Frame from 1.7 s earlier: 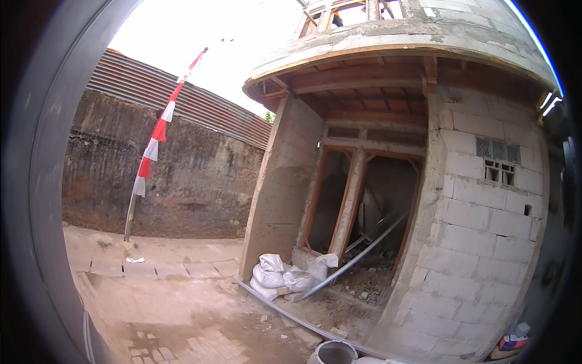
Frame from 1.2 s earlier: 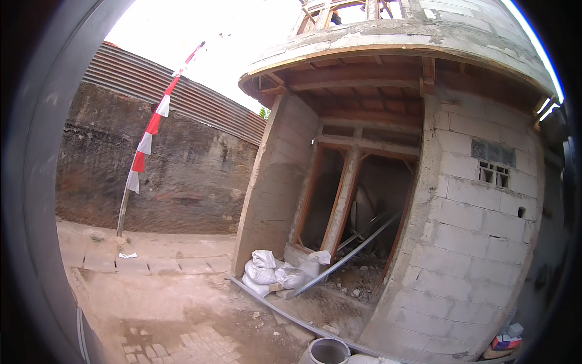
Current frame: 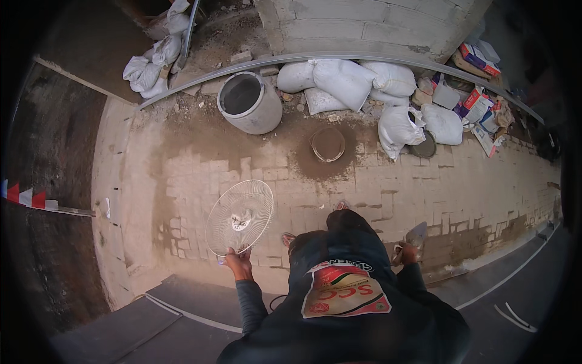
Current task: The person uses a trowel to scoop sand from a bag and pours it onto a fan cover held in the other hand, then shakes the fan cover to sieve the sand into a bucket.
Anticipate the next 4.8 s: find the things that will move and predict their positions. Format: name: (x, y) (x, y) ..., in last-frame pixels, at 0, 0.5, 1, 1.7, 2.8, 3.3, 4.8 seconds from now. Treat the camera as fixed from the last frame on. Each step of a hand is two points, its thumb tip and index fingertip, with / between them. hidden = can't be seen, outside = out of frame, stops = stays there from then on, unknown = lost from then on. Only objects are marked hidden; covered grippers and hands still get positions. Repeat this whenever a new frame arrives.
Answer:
white wire fan cover: (240, 218) (263, 180) (281, 146) (321, 137) (329, 136) stops
pointed metal trowel: (414, 238) (422, 240) (424, 230) (434, 142) (431, 170) (436, 154) (430, 129)
left hand: (228, 247)/(230, 247) (242, 208)/(239, 207) (260, 166)/(252, 165) (300, 165)/(288, 165) (314, 181)/(311, 183) (357, 146)/(352, 142) (413, 107)/(414, 104)
right hand: (401, 242)/(400, 243) (408, 244)/(410, 246) (407, 238)/(408, 241) (430, 160)/(434, 164) (428, 186)/(432, 187) (431, 166)/(435, 173) (438, 138)/(440, 140)

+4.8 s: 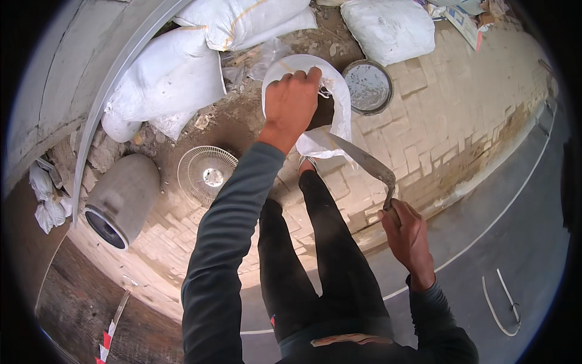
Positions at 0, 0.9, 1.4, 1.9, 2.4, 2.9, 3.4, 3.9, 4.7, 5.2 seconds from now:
pointed metal trowel: (368, 164) (302, 89) (298, 110) (296, 128) (296, 137) (332, 128) (303, 187) (232, 179) (218, 173) (261, 189)
left hand: (313, 89)/(311, 79) (295, 66)/(288, 65) (300, 81)/(294, 89) (291, 84)/(283, 95) (299, 98)/(291, 98) (280, 140)/(257, 124) (223, 254)/(217, 249) (236, 285)/(234, 283) (242, 278)/(241, 275) (241, 260)/(235, 255)
right hand: (384, 213)/(391, 210) (312, 112)/(306, 106) (312, 114)/(315, 111) (315, 124)/(319, 125) (306, 140)/(312, 145) (364, 143)/(376, 157) (335, 213)/(349, 226) (248, 182)/(260, 184) (237, 183)/(241, 175) (273, 215)/(279, 205)

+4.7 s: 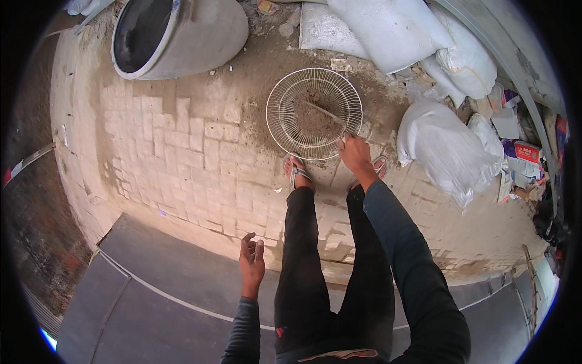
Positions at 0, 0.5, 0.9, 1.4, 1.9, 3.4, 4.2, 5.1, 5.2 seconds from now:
white wire fan cover: (315, 114) (315, 114) (315, 114) (315, 114) (315, 114) (315, 114) (319, 114) (312, 128) (324, 127)
pointed metal trowel: (327, 116) (435, 180) (466, 183) hidden hidden (357, 141) (368, 104) (389, 104) (408, 103)
open white woven sand sack: (444, 148) (444, 148) (444, 148) (426, 152) (422, 148) (445, 150) stops
left hand: (260, 241)/(254, 235) (311, 223)/(302, 211) (419, 216)/(413, 204) (371, 219)/(361, 208) (388, 227)/(381, 217) (287, 212)/(280, 204) (290, 143)/(279, 141) (256, 142)/(251, 136) (267, 145)/(263, 138)
right hand: (339, 142)/(346, 139) (428, 206)/(435, 202) (462, 211)/(464, 214) (428, 174)/(427, 176) (415, 178)/(413, 183) (377, 160)/(383, 173) (364, 122)/(372, 123) (376, 144)/(376, 138) (387, 138)/(387, 134)

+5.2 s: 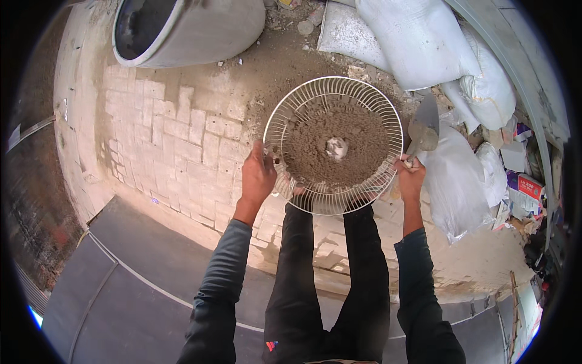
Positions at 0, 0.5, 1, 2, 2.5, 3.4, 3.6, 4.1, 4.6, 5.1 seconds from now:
white wire fan cover: (334, 146) (314, 149) (347, 203) (62, 228) (29, 151) hidden hidden hidden hidden hidden
pointed metal trowel: (424, 127) (413, 133) (467, 180) (40, 135) hidden hidden hidden hidden hidden hidden
left hand: (268, 154)/(265, 146) (248, 149)/(243, 143) (261, 177)/(257, 168) (92, 248)/(94, 232) (63, 186)/(68, 176) unknown
right hand: (395, 161)/(397, 156) (388, 172)/(392, 168) (423, 217)/(426, 216) (90, 203)/(94, 192) unknown

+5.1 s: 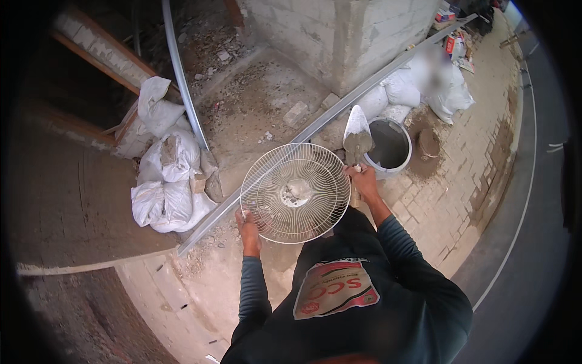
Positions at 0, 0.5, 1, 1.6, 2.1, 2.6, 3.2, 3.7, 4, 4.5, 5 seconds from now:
white wire fan cover: (296, 193) (352, 193) (417, 182) (437, 137) (427, 94) (412, 87) (402, 87) (427, 97) (430, 101) (424, 91) (430, 85)
pointed metal trowel: (357, 136) (440, 237) (466, 287) (484, 230) (490, 177) (492, 143) (483, 141) (483, 147) stops
left hand: (248, 211)/(241, 206) (319, 213)/(305, 204) (389, 193)/(382, 188) (421, 147)/(411, 144) (423, 110)/(413, 109) (413, 103)/(404, 105) (404, 104)/(400, 110) (432, 114)/(427, 114) (428, 115)/(428, 117) (412, 98)/(415, 103) (426, 91)/(422, 94)
right hand: (346, 167)/(348, 171) (427, 247)/(425, 253) (457, 285)/(454, 289) (477, 235)/(478, 240) (491, 186)/(493, 189) (496, 150)/(499, 154) (489, 147)/(492, 151) (489, 152)/(492, 156) stops

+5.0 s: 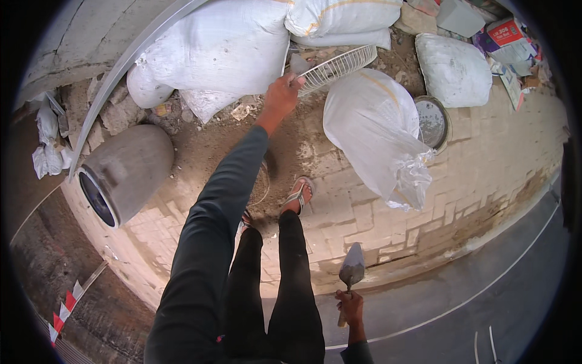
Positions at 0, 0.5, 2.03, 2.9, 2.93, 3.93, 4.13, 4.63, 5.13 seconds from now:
white wire fan cover: (331, 71) (307, 59) (286, 83) stops
pointed metal trowel: (352, 267) (352, 261) (261, 149) (276, 182) (281, 185) (284, 166) (263, 168) (259, 156) (284, 179)
small bucket with wire handle: (257, 180) (257, 180) (257, 180) (244, 177) (244, 177) (247, 174) (250, 172) (248, 172) (244, 175)
left hand: (303, 80)/(296, 82) (272, 83)/(256, 66) (259, 261)/(259, 253) (248, 190)/(249, 194) (243, 188)/(245, 193) (230, 206)/(226, 195) (232, 204)/(227, 193) (232, 203)/(223, 189) (241, 190)/(242, 192)
right hand: (338, 291)/(339, 295) (339, 286)/(341, 291) (271, 168)/(283, 170) (283, 211)/(289, 217) (286, 214)/(292, 220) (278, 198)/(283, 200) (264, 194)/(273, 192) (258, 184)/(268, 178) (280, 210)/(288, 212)

